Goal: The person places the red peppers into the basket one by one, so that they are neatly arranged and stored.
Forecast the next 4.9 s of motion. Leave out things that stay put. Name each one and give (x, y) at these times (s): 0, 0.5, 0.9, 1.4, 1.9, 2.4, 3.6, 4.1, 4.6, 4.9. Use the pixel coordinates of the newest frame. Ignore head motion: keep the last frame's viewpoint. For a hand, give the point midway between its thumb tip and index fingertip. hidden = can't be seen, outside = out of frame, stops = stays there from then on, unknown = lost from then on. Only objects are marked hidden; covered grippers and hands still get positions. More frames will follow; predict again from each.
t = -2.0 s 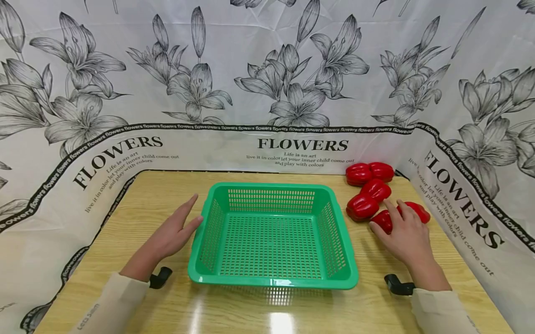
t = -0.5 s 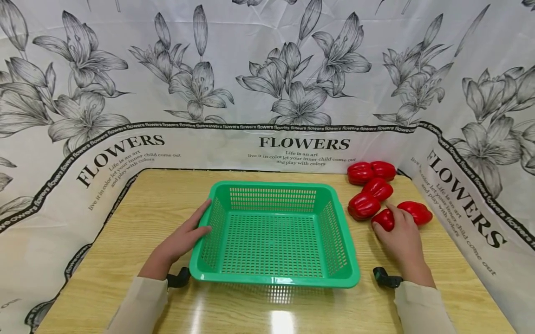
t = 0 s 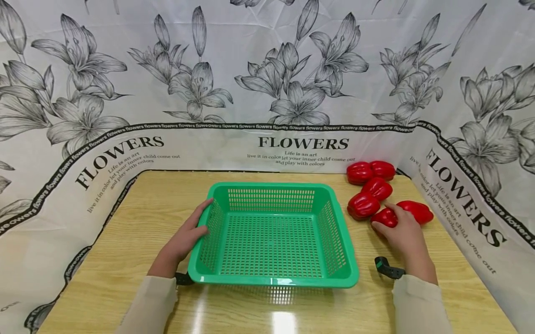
red bell pepper: (385, 220) (382, 220) (383, 220) (381, 215) (372, 212) (367, 208) (316, 222) (290, 224) (261, 228) (254, 231)
right hand: (386, 211) (383, 213) (382, 212) (381, 206) (373, 203) (365, 200) (316, 219) (289, 224) (261, 228) (254, 231)

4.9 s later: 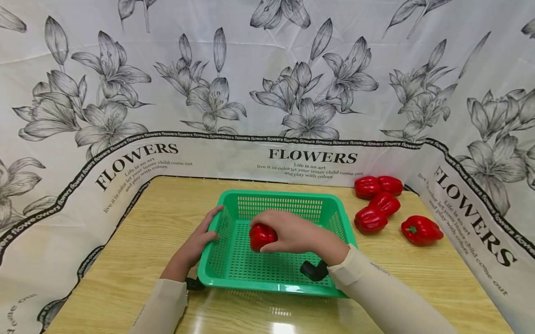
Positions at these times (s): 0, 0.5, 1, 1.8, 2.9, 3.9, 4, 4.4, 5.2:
red bell pepper: (263, 238) (247, 250) (243, 253) (243, 260) stops
right hand: (264, 237) (249, 251) (246, 254) (244, 250) (281, 219) (310, 203) (313, 202) (325, 198) (351, 198)

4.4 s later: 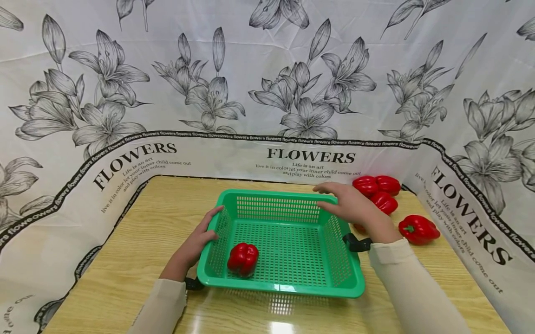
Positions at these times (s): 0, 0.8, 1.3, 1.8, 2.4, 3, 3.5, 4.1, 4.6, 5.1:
red bell pepper: (364, 224) (364, 224) (364, 224) (364, 224) (364, 224) (363, 218) (360, 217) (362, 218) (363, 216) (363, 211)
right hand: (324, 197) (349, 198) (357, 204) (360, 208) (363, 211) (362, 214) (362, 216) (364, 217) (366, 213) (366, 208)

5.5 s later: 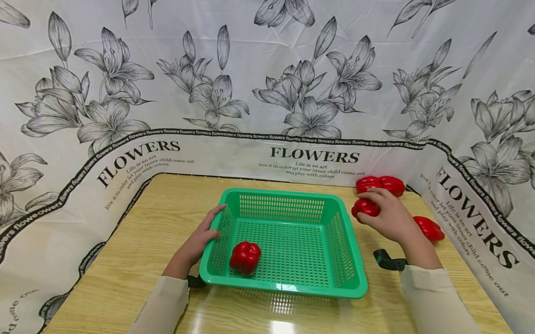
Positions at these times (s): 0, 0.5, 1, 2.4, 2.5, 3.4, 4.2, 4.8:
red bell pepper: (366, 210) (359, 207) (345, 205) (308, 204) (307, 204) (288, 206) (276, 212) (270, 221)
right hand: (366, 205) (359, 201) (345, 199) (309, 200) (308, 199) (288, 203) (277, 210) (271, 218)

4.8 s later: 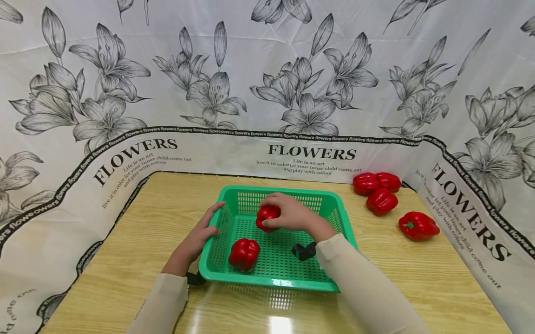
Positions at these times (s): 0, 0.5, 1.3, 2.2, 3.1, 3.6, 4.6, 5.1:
red bell pepper: (268, 218) (264, 222) (259, 229) stops
right hand: (270, 215) (265, 218) (271, 211) (296, 201) (330, 196) (348, 193) (383, 198) (397, 204)

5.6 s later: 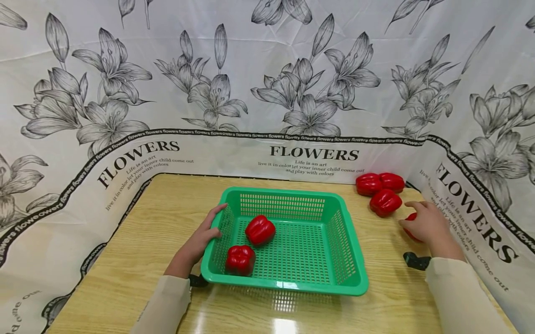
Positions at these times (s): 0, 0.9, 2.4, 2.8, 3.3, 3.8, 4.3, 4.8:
red bell pepper with green stem: (416, 227) (416, 225) (412, 221) (404, 214) (392, 209) (385, 208) (379, 205) (367, 201)
right hand: (410, 212) (415, 219) (416, 220) (406, 209) (395, 200) (387, 198) (380, 195) (370, 193)

